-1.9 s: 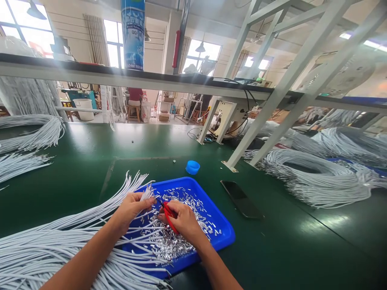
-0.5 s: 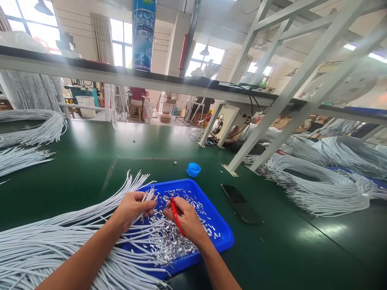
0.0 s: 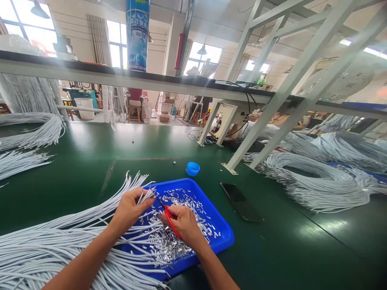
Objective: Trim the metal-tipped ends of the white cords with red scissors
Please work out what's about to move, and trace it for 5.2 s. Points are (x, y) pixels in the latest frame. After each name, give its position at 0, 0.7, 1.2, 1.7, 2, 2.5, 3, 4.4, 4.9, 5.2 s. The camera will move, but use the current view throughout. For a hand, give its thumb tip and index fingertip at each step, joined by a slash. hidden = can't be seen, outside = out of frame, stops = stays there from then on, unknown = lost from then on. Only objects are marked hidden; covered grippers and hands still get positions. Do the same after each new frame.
red scissors: (169, 215) (176, 208) (166, 215) (187, 207) (171, 214) (169, 217) (177, 207) (173, 209) (168, 217) (167, 215)
handful of white cords: (140, 202) (145, 207) (144, 209) (141, 207) (138, 201) (140, 200) (142, 205) (142, 203) (137, 200) (139, 200)
left hand: (155, 198)/(152, 201) (163, 208)/(154, 215) (162, 208)/(152, 217) (158, 205)/(158, 206) (154, 200)/(152, 198) (157, 202)/(154, 202) (160, 205)/(157, 210) (156, 203)/(154, 206) (156, 199)/(153, 201) (155, 199)/(155, 199)
right hand: (160, 214)/(175, 226) (164, 205)/(161, 208) (164, 207)/(166, 217) (177, 198)/(176, 207) (162, 213)/(173, 222) (160, 214)/(176, 223) (164, 204)/(161, 205) (163, 208)/(163, 210) (158, 215)/(166, 227) (160, 215)/(174, 226)

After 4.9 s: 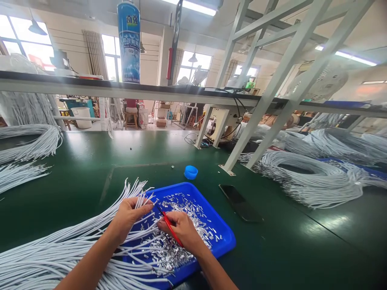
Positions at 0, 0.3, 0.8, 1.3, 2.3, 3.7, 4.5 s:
red scissors: (168, 223) (167, 222) (174, 217) (178, 212) (170, 220) (190, 207) (169, 224)
handful of white cords: (137, 208) (138, 208) (139, 208) (143, 215) (140, 210) (143, 217) (137, 210)
left hand: (155, 205)/(153, 208) (155, 206)/(154, 206) (155, 205)/(151, 216) (161, 212)/(152, 223) (156, 206)/(156, 205) (159, 218)/(162, 215) (156, 208)/(154, 210)
right hand: (159, 222)/(167, 234) (160, 221)/(175, 233) (161, 216)/(164, 219) (169, 206)/(171, 217) (161, 219)/(179, 228) (180, 198)/(178, 209) (160, 223)/(175, 233)

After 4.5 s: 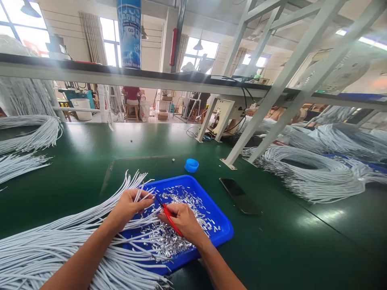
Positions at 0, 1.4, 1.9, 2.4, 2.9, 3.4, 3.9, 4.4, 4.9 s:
red scissors: (168, 214) (197, 195) (171, 211) (169, 213) (175, 205) (177, 206) (174, 211) (169, 214) (168, 213)
handful of white cords: (137, 201) (145, 198) (140, 198) (140, 201) (142, 205) (144, 206) (141, 201) stops
left hand: (156, 200)/(153, 201) (158, 201)/(156, 199) (155, 195)/(154, 198) (156, 200)/(154, 201) (159, 202)/(155, 211) (163, 209)/(156, 212) (156, 198)/(156, 199) (157, 199)/(155, 199) (154, 194)/(153, 203)
right hand: (160, 214)/(174, 223) (187, 186)/(181, 196) (162, 209)/(173, 219) (160, 212)/(176, 221) (165, 203)/(162, 203) (165, 201)/(166, 210) (164, 207)/(170, 212) (160, 212)/(177, 222) (159, 213)/(167, 219)

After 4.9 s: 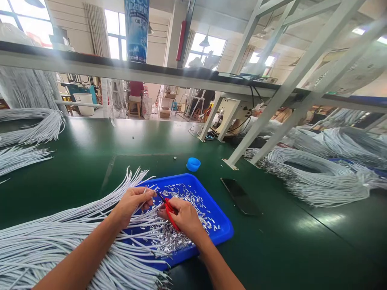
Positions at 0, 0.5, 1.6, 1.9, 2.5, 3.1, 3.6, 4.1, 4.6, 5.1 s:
red scissors: (169, 210) (165, 211) (171, 211) (171, 212) (166, 213) (172, 205) (164, 209) (194, 195) (187, 199) (182, 201)
handful of white cords: (142, 197) (146, 205) (144, 196) (142, 196) (142, 200) (147, 204) (146, 206) (141, 208) (132, 270) hidden
left hand: (155, 191)/(154, 199) (161, 203)/(152, 215) (155, 196)/(152, 195) (154, 195)/(153, 195) (156, 196)/(152, 202) (162, 209)/(157, 210) (159, 205)/(151, 212) (150, 215)/(150, 189) (122, 284)/(139, 259) (150, 189)/(153, 183)
right hand: (160, 209)/(167, 216) (163, 204)/(167, 214) (162, 208)/(176, 219) (162, 210)/(177, 221) (157, 212)/(168, 221) (162, 202)/(159, 205) (162, 206)/(159, 212) (183, 187)/(186, 199) (179, 192)/(185, 203) (173, 194)/(180, 206)

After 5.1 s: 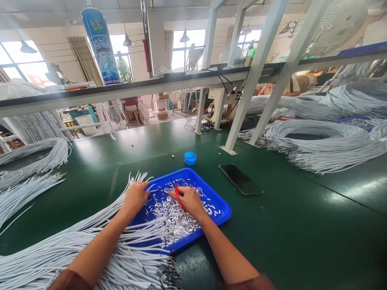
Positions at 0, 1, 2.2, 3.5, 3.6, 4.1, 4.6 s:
red scissors: (178, 196) (165, 202) (165, 190) (172, 196) (170, 199) (171, 202) (166, 204)
left hand: (149, 190)/(152, 185) (146, 188)/(147, 191) (147, 189)/(149, 195) (151, 190)/(154, 191) (151, 187)/(153, 189) (152, 196)/(156, 195) (152, 191)/(152, 189)
right hand: (169, 191)/(178, 200) (156, 200)/(167, 208) (154, 189)/(156, 194) (163, 193)/(169, 200) (162, 195)/(169, 202) (162, 199)/(168, 206) (159, 203)/(169, 211)

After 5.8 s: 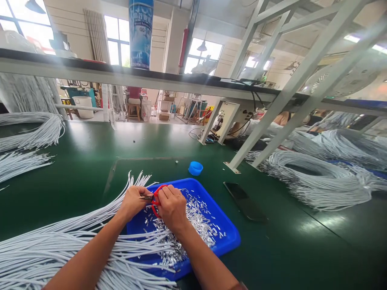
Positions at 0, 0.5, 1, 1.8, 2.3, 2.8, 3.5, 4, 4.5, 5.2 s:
red scissors: (157, 199) (198, 182) (188, 194) (172, 202) (167, 210) (167, 211) (173, 200) (163, 205) (186, 197) (181, 199)
left hand: (155, 195)/(152, 200) (159, 205)/(158, 204) (149, 198)/(150, 193) (156, 195)/(153, 193) (154, 193)/(153, 192) (155, 196)/(154, 197) (156, 197)/(154, 202) (159, 203)/(152, 209) unknown
right hand: (157, 193)/(161, 199) (190, 175)/(187, 186) (177, 188)/(176, 192) (163, 199)/(164, 204) (162, 207)/(173, 216) (160, 208)/(173, 217) (162, 199)/(159, 199) (164, 200)/(167, 203) (176, 189)/(173, 195) (171, 192)/(168, 197)

